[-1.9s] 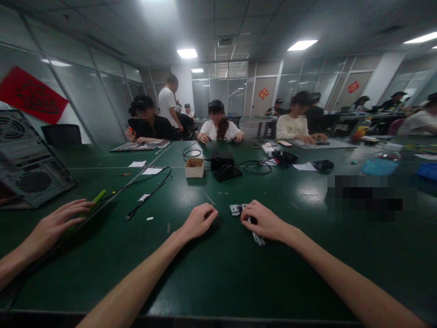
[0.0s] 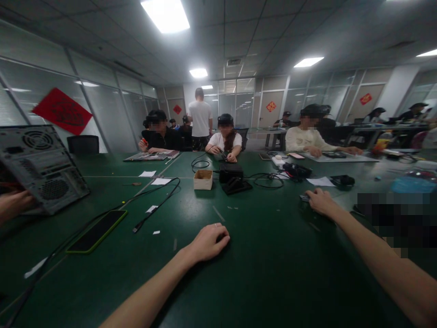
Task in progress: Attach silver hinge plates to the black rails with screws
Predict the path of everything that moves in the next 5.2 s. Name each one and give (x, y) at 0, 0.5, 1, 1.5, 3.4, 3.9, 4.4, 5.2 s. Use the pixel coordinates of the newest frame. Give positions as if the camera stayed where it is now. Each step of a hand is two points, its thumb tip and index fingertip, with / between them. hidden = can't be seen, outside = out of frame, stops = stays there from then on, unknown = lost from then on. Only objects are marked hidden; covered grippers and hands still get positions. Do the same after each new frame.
black rail with white frame: (311, 200) (310, 199) (310, 198) (310, 198) (317, 200) (315, 199) (318, 200) (321, 204)

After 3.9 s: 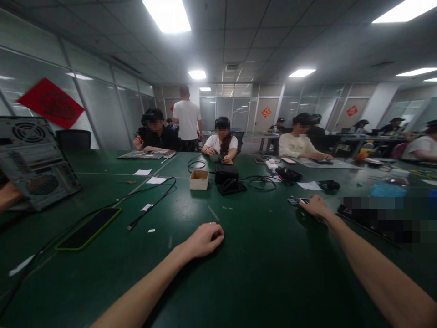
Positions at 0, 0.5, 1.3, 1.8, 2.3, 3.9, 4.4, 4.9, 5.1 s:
black rail with white frame: (306, 202) (308, 204) (311, 207) (314, 206) (312, 206) hidden hidden hidden (319, 212)

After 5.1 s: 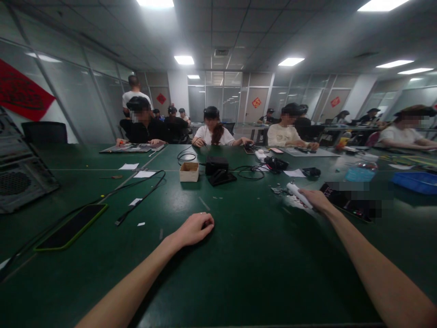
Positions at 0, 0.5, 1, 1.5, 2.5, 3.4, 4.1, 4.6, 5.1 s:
black rail with white frame: (300, 197) (245, 214) (232, 243) (224, 248) stops
silver hinge plate: hidden (287, 192) (287, 192) (287, 192) hidden (249, 217) (258, 221) stops
right hand: (299, 191)/(297, 199) (243, 218)/(245, 214) (233, 225)/(229, 222) (235, 222)/(234, 218) (265, 189)/(266, 183) (242, 218)/(245, 202) (287, 197)/(293, 191) (308, 197)/(324, 198) (308, 198)/(325, 200)

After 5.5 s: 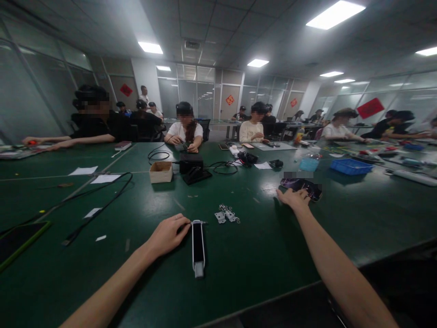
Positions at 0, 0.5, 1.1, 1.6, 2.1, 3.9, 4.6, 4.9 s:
right hand: (278, 189)/(291, 191) (281, 188)/(294, 189) (266, 191)/(274, 191) (225, 212)/(221, 209) (226, 209)/(227, 210) (279, 187)/(295, 185) (278, 187)/(294, 187) (258, 190)/(261, 188)

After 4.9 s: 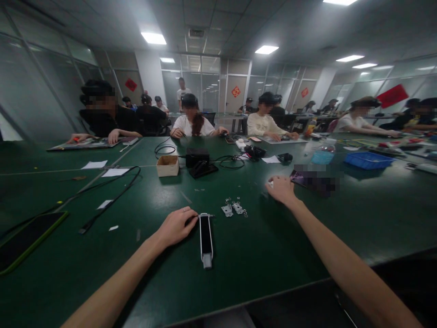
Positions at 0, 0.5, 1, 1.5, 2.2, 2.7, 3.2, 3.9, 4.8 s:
right hand: (266, 184)/(269, 182) (244, 202)/(240, 201) (242, 203)/(240, 202) (246, 204)/(243, 206) (245, 200)/(244, 202) (218, 215)/(214, 214) (218, 218)/(215, 217) (216, 221)/(212, 220) (238, 202)/(233, 203)

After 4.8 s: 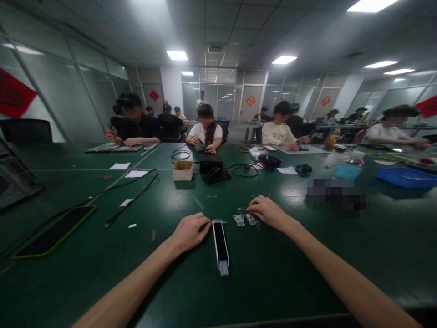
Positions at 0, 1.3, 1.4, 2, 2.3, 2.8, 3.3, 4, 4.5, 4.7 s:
right hand: (251, 212)/(246, 212) (251, 212)/(253, 216) (252, 212)/(252, 215) (252, 209)/(253, 211) (255, 213)/(251, 213) (254, 214)/(247, 214) (254, 216)/(254, 218) (230, 224)/(224, 223) stops

